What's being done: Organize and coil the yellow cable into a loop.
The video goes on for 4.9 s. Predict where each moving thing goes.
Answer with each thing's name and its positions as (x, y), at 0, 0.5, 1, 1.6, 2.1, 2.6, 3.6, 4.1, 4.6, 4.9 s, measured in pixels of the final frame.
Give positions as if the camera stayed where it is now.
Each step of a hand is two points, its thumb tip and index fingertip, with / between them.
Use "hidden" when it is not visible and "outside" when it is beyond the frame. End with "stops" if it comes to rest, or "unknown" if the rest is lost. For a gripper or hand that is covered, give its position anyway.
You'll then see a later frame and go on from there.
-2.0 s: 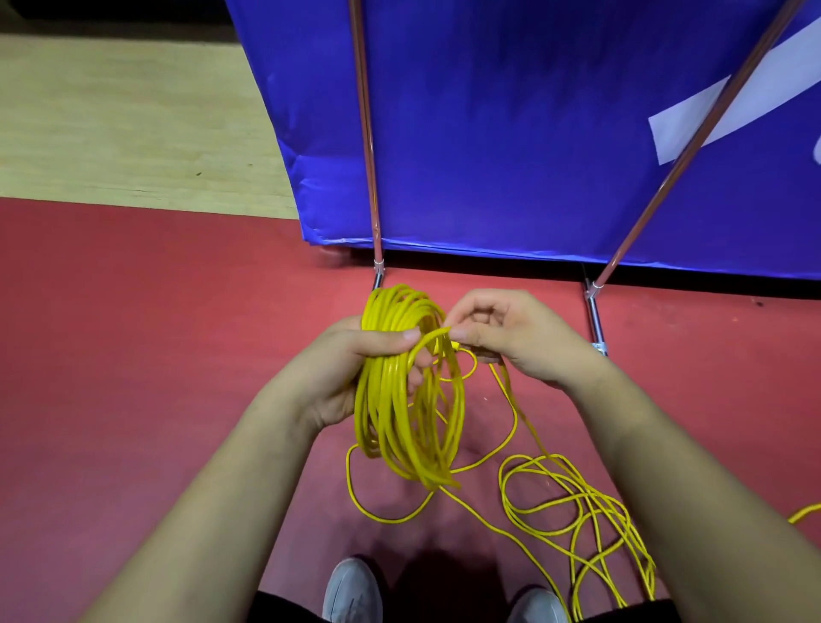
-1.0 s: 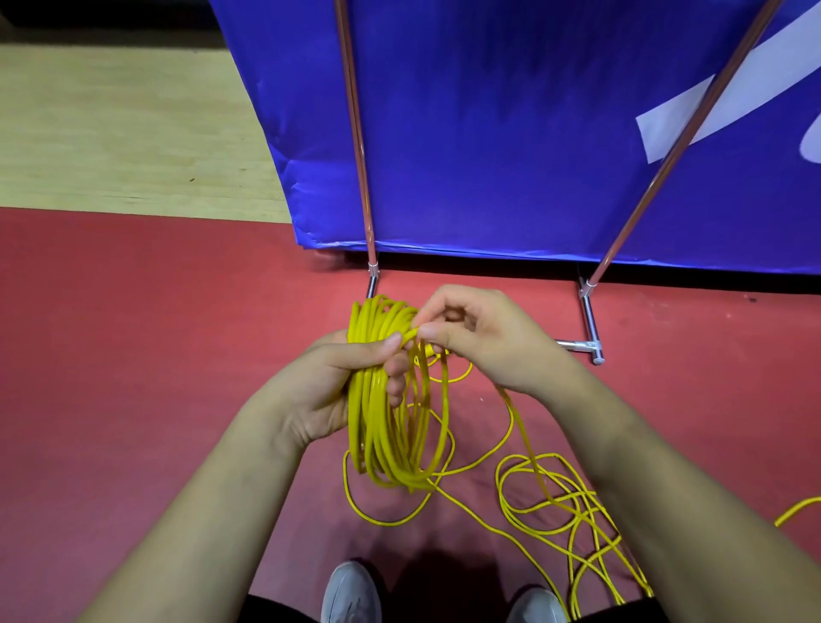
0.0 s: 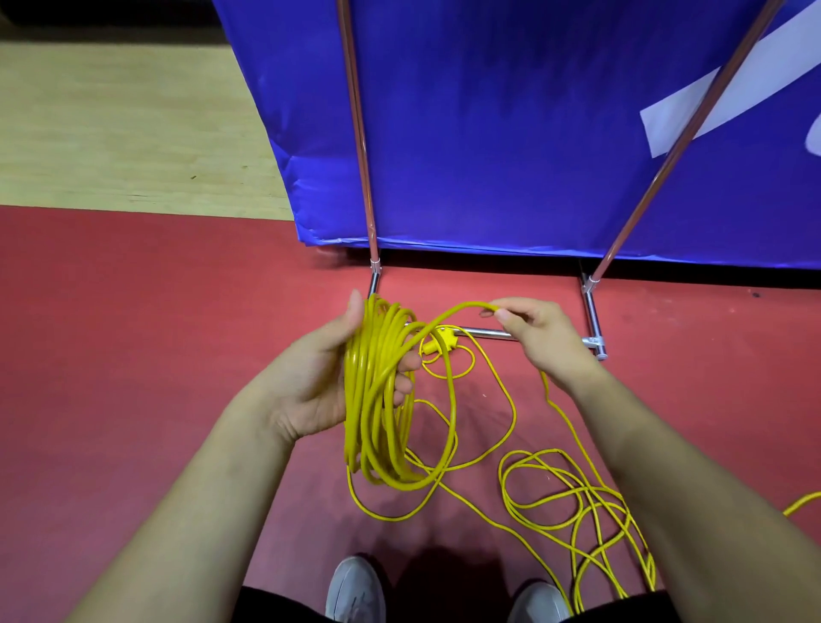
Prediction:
yellow extension cable: (382, 392) (397, 402) (381, 405) (382, 390) (340, 352) (370, 373) (391, 405) (364, 411) (383, 412) (378, 419)
left hand: (375, 312)/(420, 345) (429, 366)/(434, 359) (415, 358)/(414, 360) (405, 336)/(408, 344) (354, 298)/(365, 307) (412, 347)/(422, 347) (411, 347)/(420, 351) (393, 335)/(408, 365) (423, 371)/(406, 367) (422, 380)/(406, 376)
right hand: (499, 314)/(482, 314) (436, 323)/(433, 311) (451, 352)/(431, 322) (445, 339)/(444, 333) (483, 341)/(489, 344) (424, 347)/(423, 357) (434, 359)/(443, 356) (467, 334)/(453, 326) (435, 361)/(428, 333) (442, 350)/(437, 341)

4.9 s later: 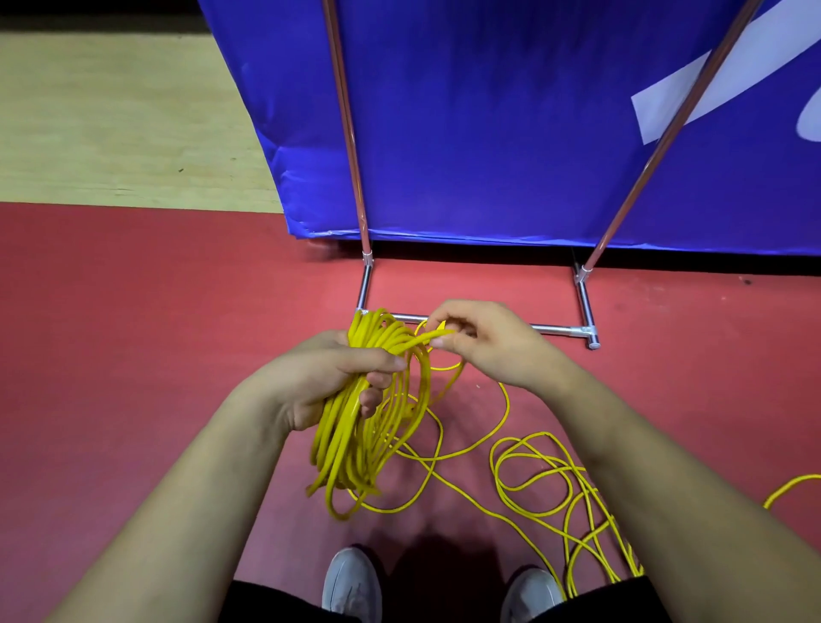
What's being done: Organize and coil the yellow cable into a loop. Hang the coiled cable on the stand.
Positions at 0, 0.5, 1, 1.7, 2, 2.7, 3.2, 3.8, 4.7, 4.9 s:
yellow extension cable: (366, 411) (367, 439) (419, 395) (382, 384) (398, 399) (386, 362) (363, 369) (377, 422) (488, 347) (546, 307)
left hand: (410, 372)/(393, 367) (397, 433)/(395, 427) (393, 381)/(391, 360) (378, 379)/(379, 365) (385, 400)/(390, 386) (370, 319)/(363, 315) (351, 312)/(330, 304) (395, 390)/(435, 357) (491, 296)/(479, 265) (556, 241)/(540, 208)
right hand: (431, 341)/(426, 332) (405, 400)/(370, 349) (443, 355)/(441, 342) (470, 328)/(463, 333) (452, 324)/(444, 298) (380, 369)/(380, 329) (393, 326)/(374, 324) (449, 335)/(445, 335) (490, 321)/(500, 264) (551, 251)/(555, 219)

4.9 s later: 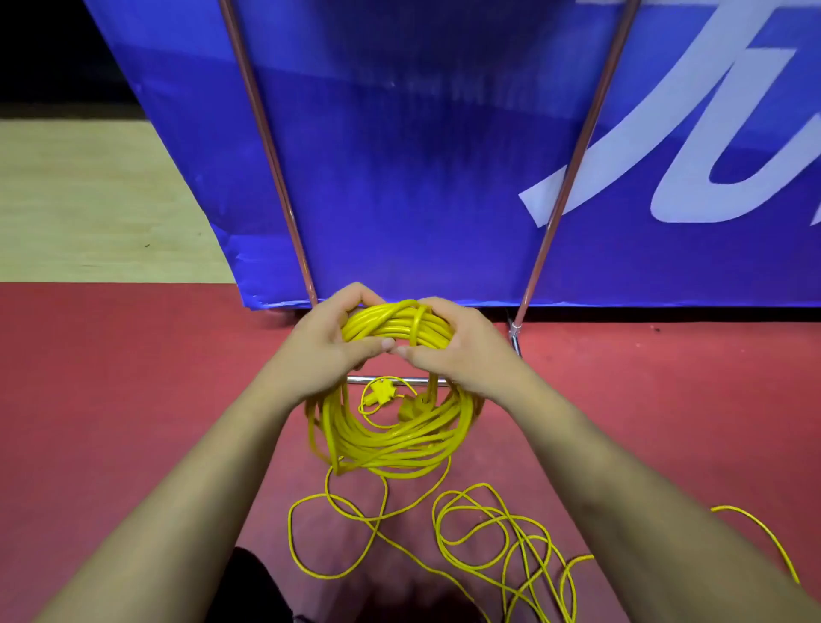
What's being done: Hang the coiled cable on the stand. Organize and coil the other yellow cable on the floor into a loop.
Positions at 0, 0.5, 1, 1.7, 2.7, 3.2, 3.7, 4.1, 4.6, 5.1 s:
yellow extension cable: (393, 392) (418, 269) (346, 100) (332, 41) (324, 38) (326, 36) (324, 34) (325, 32) (319, 43) (319, 43)
left hand: (396, 343)/(384, 320) (359, 211)/(360, 186) outside outside outside outside outside outside (348, 226)/(351, 217) (387, 451)/(383, 453)
right hand: (394, 351)/(400, 325) (418, 160)/(426, 119) outside outside outside outside outside outside (439, 233)/(460, 225) (457, 462)/(470, 458)

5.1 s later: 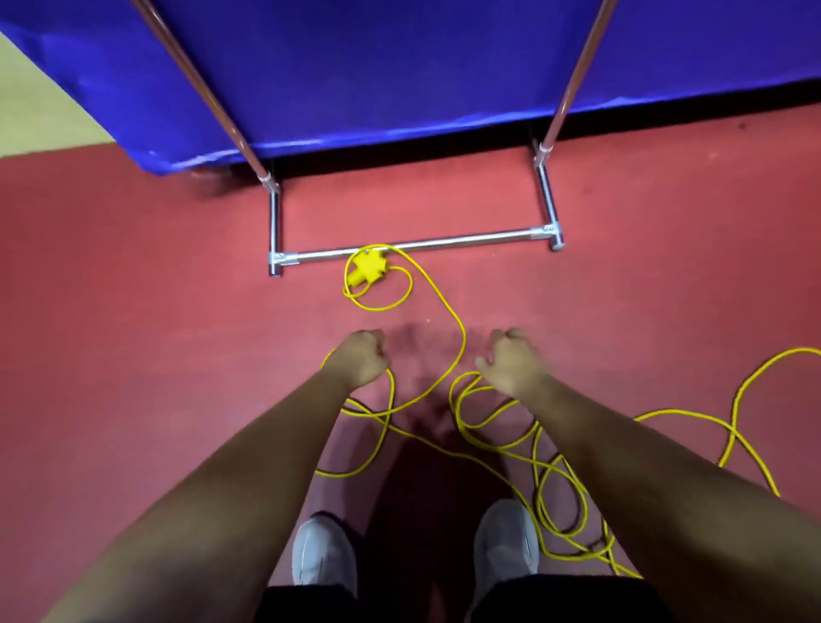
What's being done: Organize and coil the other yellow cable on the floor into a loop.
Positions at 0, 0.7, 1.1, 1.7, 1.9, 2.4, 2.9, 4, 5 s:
yellow extension cable: (494, 424) (483, 408) (478, 402) outside outside outside outside outside outside
left hand: (384, 356)/(379, 358) (405, 411)/(411, 387) (406, 323)/(401, 337) (306, 277)/(370, 288) (53, 251)/(136, 372) (257, 338)/(289, 298) (51, 278)/outside outside/(31, 301) (369, 453)/(364, 427)
right hand: (478, 358)/(494, 347) (433, 433)/(434, 422) (450, 352)/(446, 355) (322, 309)/(293, 295) (361, 345)/(377, 347) (266, 351)/(251, 343) (415, 345)/(414, 364) (517, 399)/(516, 421) (363, 425)/(339, 434)

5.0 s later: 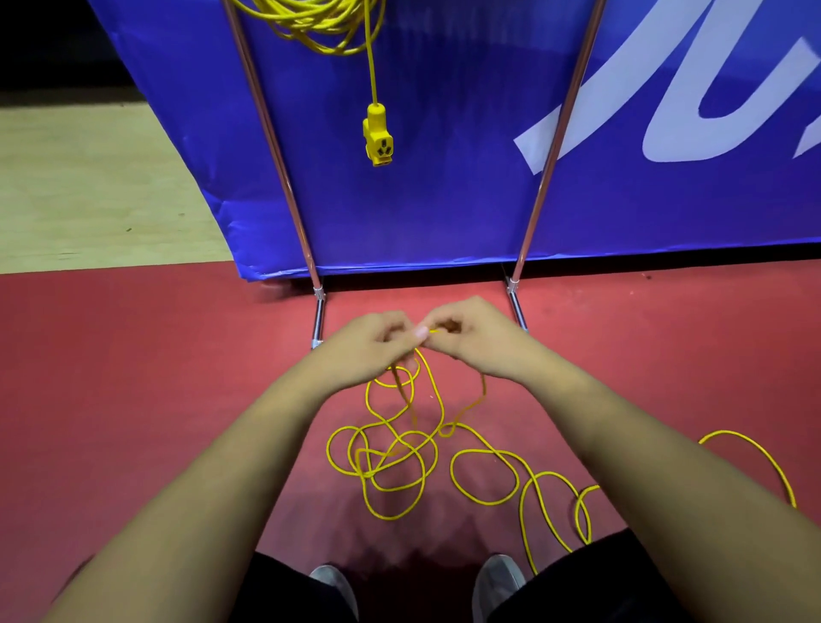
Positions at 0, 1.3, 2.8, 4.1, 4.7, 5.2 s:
yellow extension cable: (423, 456) (404, 453) (392, 464) (385, 461) (384, 461) (378, 459)
left hand: (430, 330)/(422, 343) (394, 318)/(392, 292) (415, 333)/(408, 347) (420, 331)/(410, 348) (410, 320)/(410, 311) (350, 296)/(345, 271)
right hand: (422, 339)/(413, 341) (435, 351)/(437, 360) (414, 342)/(419, 348) (415, 337)/(419, 351) (419, 341)/(423, 353) (454, 369)/(470, 380)

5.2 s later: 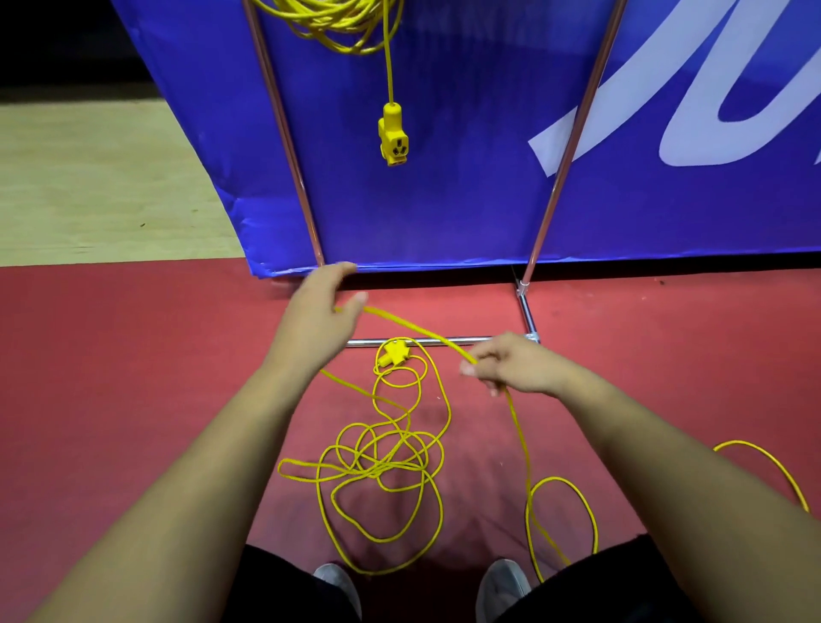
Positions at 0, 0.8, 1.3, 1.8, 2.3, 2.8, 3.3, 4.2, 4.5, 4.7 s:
yellow extension cable: (387, 460) (387, 464) (388, 462) (385, 461) (385, 464) (387, 463) (392, 474) (432, 472) (419, 467) (413, 464)
left hand: (363, 295)/(358, 270) (441, 342)/(427, 367) (342, 315)/(332, 287) (355, 258)/(358, 292) (415, 319)/(403, 347) (414, 312)/(416, 302) (407, 305)/(407, 274) (519, 354)/(507, 367) (426, 270)/(432, 295) (435, 292)/(431, 270)
right hand: (465, 371)/(481, 383) (427, 364)/(421, 369) (489, 377)/(490, 387) (492, 376)/(487, 387) (433, 343)/(438, 354) (429, 348)/(429, 358) (535, 386)/(544, 398) (515, 353)/(509, 359) (549, 413)/(550, 421) (518, 380)/(522, 388)

